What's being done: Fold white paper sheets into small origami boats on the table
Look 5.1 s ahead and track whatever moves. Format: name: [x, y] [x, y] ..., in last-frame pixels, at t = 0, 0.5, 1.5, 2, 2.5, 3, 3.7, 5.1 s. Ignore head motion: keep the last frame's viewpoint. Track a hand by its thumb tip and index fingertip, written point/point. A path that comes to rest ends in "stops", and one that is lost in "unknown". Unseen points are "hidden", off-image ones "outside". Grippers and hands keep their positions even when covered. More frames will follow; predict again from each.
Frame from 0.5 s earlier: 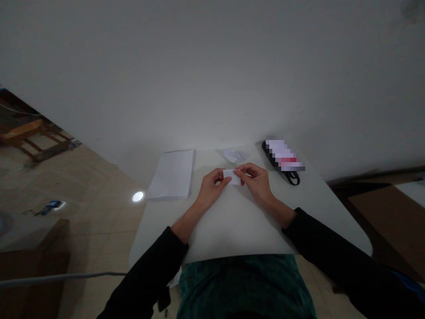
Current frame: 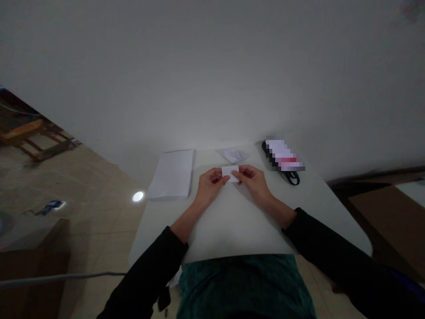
small white folded paper boat: [230, 174] [228, 178] [229, 179] [232, 179] [230, 183] [232, 183] [229, 181] [233, 176]
left hand: [231, 178]/[227, 175] [233, 180]/[231, 177] [232, 178]/[233, 177] [231, 180]/[234, 179] [231, 186]/[229, 185] [231, 182]/[229, 185] [232, 181]/[232, 181] [231, 178]/[232, 171]
right hand: [234, 172]/[236, 173] [231, 178]/[232, 180] [233, 177]/[231, 177] [239, 173]/[237, 173] [236, 180]/[233, 180] [237, 181]/[238, 181] [234, 181]/[235, 180] [235, 176]/[235, 175]

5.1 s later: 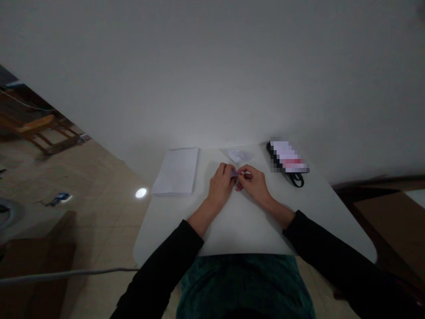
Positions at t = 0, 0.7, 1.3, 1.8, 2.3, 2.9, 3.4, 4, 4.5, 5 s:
left hand: [234, 177]/[235, 170] [233, 180]/[237, 165] [239, 181]/[237, 183] [239, 179]/[236, 180] [229, 165]/[233, 169] [225, 167]/[238, 161] [223, 168]/[232, 156] [221, 166]/[238, 159] [222, 167]/[237, 158] [224, 167]/[239, 162]
right hand: [237, 176]/[237, 175] [241, 178]/[236, 176] [242, 180]/[244, 183] [238, 178]/[237, 180] [234, 179]/[230, 181] [233, 172]/[233, 176] [234, 174]/[231, 174] [234, 178]/[229, 178] stops

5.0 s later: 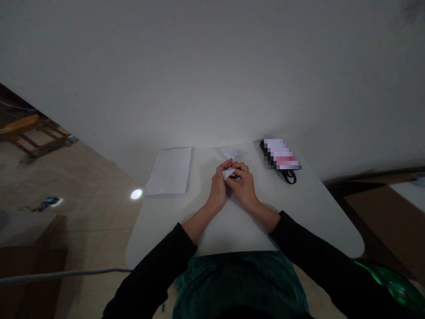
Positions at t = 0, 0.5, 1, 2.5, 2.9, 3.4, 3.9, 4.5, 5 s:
small white folded paper boat: [228, 174] [226, 177] [226, 176] [223, 173] [220, 173] [222, 172] [216, 173] [217, 162] [217, 155]
left hand: [218, 166]/[233, 161] [216, 168]/[228, 158] [220, 168]/[231, 164] [218, 166]/[227, 167] [228, 168]/[224, 164] [227, 167]/[227, 165] [210, 163]/[213, 161] [199, 157]/[191, 146] [188, 172]/[170, 160]
right hand: [227, 177]/[223, 177] [226, 177]/[222, 178] [225, 177]/[223, 179] [220, 179]/[218, 178] [222, 176]/[219, 178] [223, 177]/[220, 179] [218, 179]/[219, 177] [224, 172]/[221, 173] [227, 163]/[223, 154]

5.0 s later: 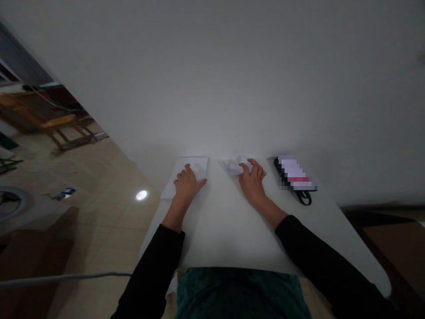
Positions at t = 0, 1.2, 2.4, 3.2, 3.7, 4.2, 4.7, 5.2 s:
white paper sheet: [188, 176] [191, 175] [239, 169] [247, 178] [243, 165] [252, 169] [244, 177] [246, 179]
left hand: [205, 180]/[189, 166] [191, 169]/[191, 173] [220, 166]/[213, 157] [230, 173]/[227, 175] [227, 170]/[223, 169] [233, 175]/[229, 185] [232, 175]/[228, 183] [229, 174]/[228, 182]
right hand: [243, 175]/[239, 166] [235, 184]/[230, 183] [248, 170]/[245, 171] [268, 167]/[273, 183] [250, 176]/[251, 190] [269, 165]/[268, 175] [254, 174]/[253, 173] [258, 175]/[260, 178]

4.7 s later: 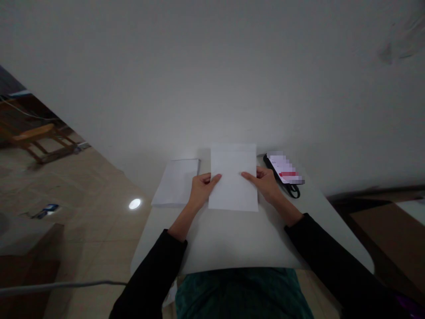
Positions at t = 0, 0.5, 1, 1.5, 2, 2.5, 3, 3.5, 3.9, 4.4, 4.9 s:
white paper sheet: [234, 177] [235, 179] [236, 183] [234, 189] [230, 186] [235, 190] [239, 205] [240, 212] [240, 212] [240, 206] [237, 212]
left hand: [222, 176]/[218, 184] [218, 175]/[219, 183] [218, 176]/[220, 177] [214, 175]/[218, 179] [220, 175]/[218, 166] [223, 176]/[221, 173] [229, 189]/[226, 191] [233, 193]/[231, 199] [233, 196]/[232, 200] [227, 191]/[230, 194] [235, 197]/[234, 201]
right hand: [244, 173]/[243, 172] [247, 174]/[249, 176] [249, 176]/[247, 174] [250, 179]/[245, 179] [248, 179]/[239, 173] [246, 173]/[241, 178] [238, 188]/[238, 190] [236, 192]/[233, 195] [237, 192]/[236, 196] [247, 191]/[244, 190] [242, 194]/[239, 190]

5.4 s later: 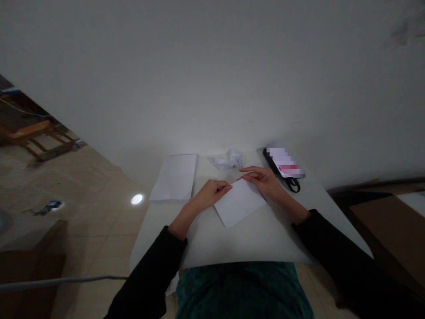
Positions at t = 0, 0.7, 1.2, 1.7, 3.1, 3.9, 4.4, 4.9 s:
white paper sheet: [239, 201] [243, 203] [235, 175] [237, 178] [235, 166] [238, 176] stops
left hand: [232, 187]/[230, 196] [237, 190]/[231, 201] [224, 175]/[225, 182] [227, 176]/[227, 182] [226, 177]/[226, 174] [227, 176]/[221, 181] [226, 175]/[227, 179] [223, 176]/[222, 179]
right hand: [244, 177]/[240, 172] [246, 176]/[244, 168] [244, 175]/[243, 174] [242, 177]/[246, 183] [246, 177]/[244, 174] [246, 172]/[258, 181] [246, 175]/[247, 179] [247, 177]/[252, 180]

